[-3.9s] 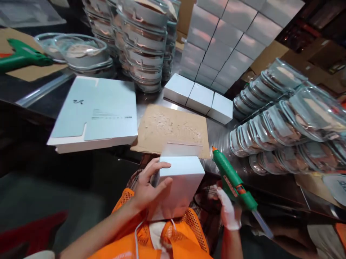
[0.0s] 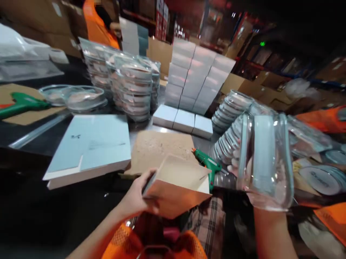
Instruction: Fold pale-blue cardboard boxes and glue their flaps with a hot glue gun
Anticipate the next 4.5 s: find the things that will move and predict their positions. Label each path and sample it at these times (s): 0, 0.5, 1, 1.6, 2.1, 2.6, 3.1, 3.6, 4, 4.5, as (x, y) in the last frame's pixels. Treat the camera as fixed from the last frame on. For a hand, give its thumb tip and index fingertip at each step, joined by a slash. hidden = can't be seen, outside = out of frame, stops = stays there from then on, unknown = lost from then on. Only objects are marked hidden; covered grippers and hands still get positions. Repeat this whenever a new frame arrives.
green hot glue gun: (209, 163) (209, 163) (209, 163) (205, 164) (222, 171) (216, 172) (211, 172) (202, 160) stops
pale-blue cardboard box: (177, 187) (180, 192) (182, 197) (169, 191) (174, 197) (174, 196) (168, 196) (176, 198) (176, 202) (173, 198)

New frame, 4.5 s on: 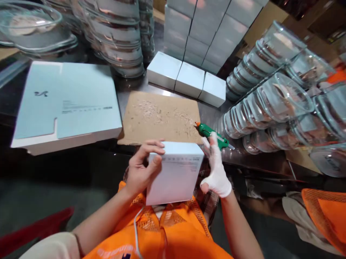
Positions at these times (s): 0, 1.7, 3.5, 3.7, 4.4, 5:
green hot glue gun: (212, 135) (212, 135) (212, 135) (212, 135) (239, 141) (197, 175)
pale-blue cardboard box: (174, 173) (219, 85) stops
pale-blue cardboard box: hidden (172, 153) (182, 168) (181, 175) (172, 170) (178, 162)
left hand: (159, 155)/(161, 155) (141, 158)/(146, 155) (165, 193)/(160, 167) (168, 189)/(166, 177) (166, 158)/(162, 148) (176, 166)/(174, 156)
right hand: (190, 190)/(199, 148) (212, 159)/(213, 145) (203, 167)/(208, 157) (213, 164)/(219, 154) (217, 156)/(226, 155) (188, 177)/(187, 177)

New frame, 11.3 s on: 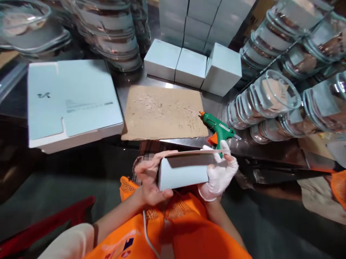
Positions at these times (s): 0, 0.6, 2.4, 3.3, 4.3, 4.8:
pale-blue cardboard box: (187, 170) (172, 153) (170, 162) (173, 166) (168, 104) (191, 56)
left hand: (169, 195)/(158, 170) (164, 157)/(162, 150) (159, 156)/(158, 150) (164, 161)/(164, 157) (105, 118)/(92, 93) (41, 95)/(22, 91)
right hand: (206, 163)/(217, 153) (215, 142)/(221, 141) (221, 129)/(213, 141) (193, 168)/(186, 156) (185, 130)/(181, 117) (194, 65)/(194, 51)

